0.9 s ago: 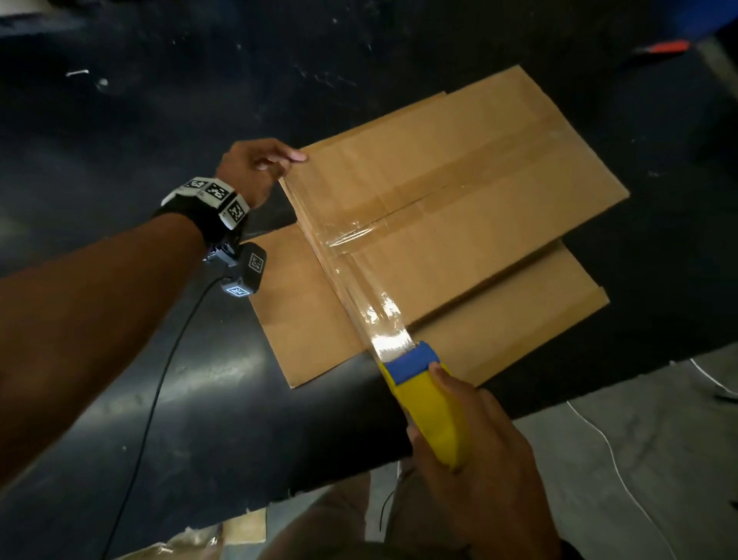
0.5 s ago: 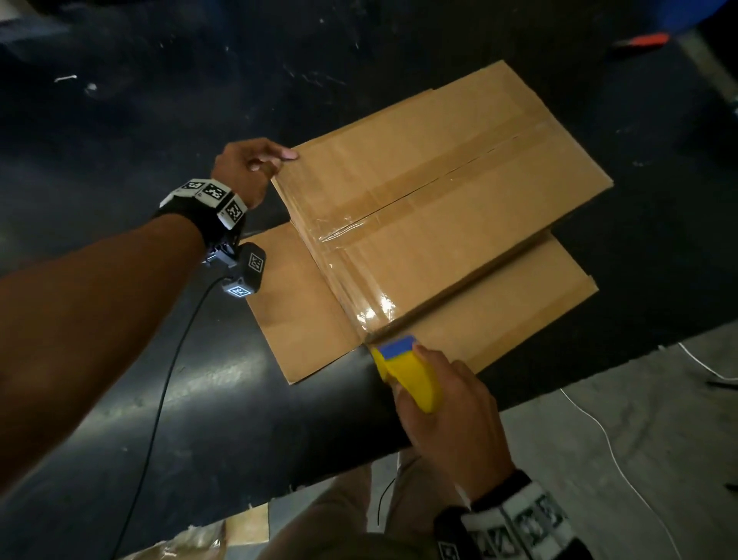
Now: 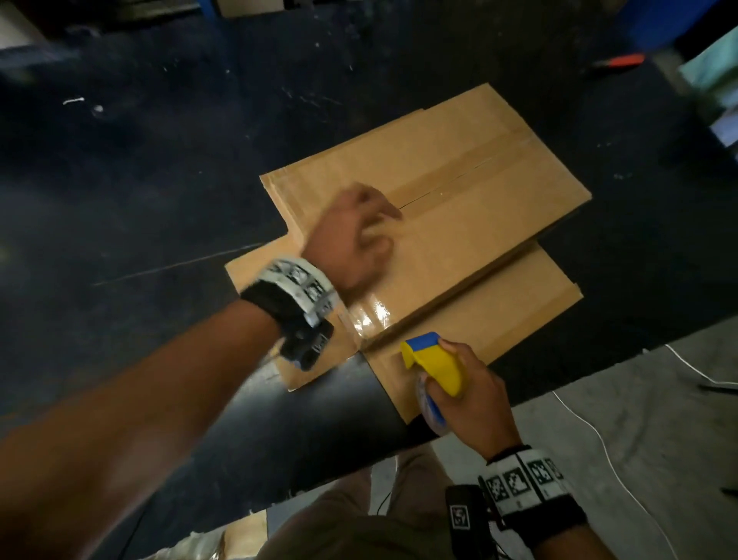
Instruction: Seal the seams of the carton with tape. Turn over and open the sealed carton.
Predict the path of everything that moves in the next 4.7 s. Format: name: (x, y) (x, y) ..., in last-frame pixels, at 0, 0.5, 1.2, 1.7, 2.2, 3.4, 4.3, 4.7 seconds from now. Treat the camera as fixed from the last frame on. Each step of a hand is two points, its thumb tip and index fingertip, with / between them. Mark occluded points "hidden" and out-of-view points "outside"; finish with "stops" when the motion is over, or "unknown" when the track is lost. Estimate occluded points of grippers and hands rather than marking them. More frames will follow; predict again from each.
brown cardboard carton: (421, 225) (417, 207) (382, 207) (382, 207) (388, 205) (355, 105) outside (365, 31)
yellow and blue tape dispenser: (434, 379) (482, 350) (565, 284) (578, 283) (601, 267) stops
left hand: (391, 240)/(399, 219) (424, 285)/(443, 233) (493, 251)/(478, 199) (507, 241)/(486, 190) (365, 187)/(332, 155) (226, 19)/outside (207, 76)/(93, 13) (246, 169)/(153, 118)
right hand: (426, 379)/(437, 344) (473, 359)/(484, 324) (560, 297)/(565, 287) (568, 296)/(572, 285) (520, 162)/(528, 138) outside (488, 55)/outside (480, 132)/(546, 34)

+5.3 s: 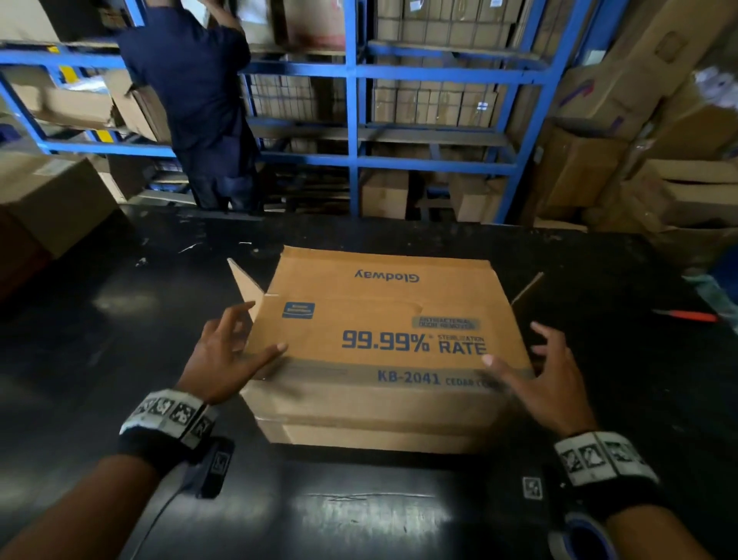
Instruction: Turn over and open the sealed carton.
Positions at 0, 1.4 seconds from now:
brown cardboard carton: (383, 346) (388, 306)
left hand: (283, 350)/(255, 307) (301, 340)/(278, 310)
right hand: (483, 362)/(532, 322) (484, 348)/(515, 315)

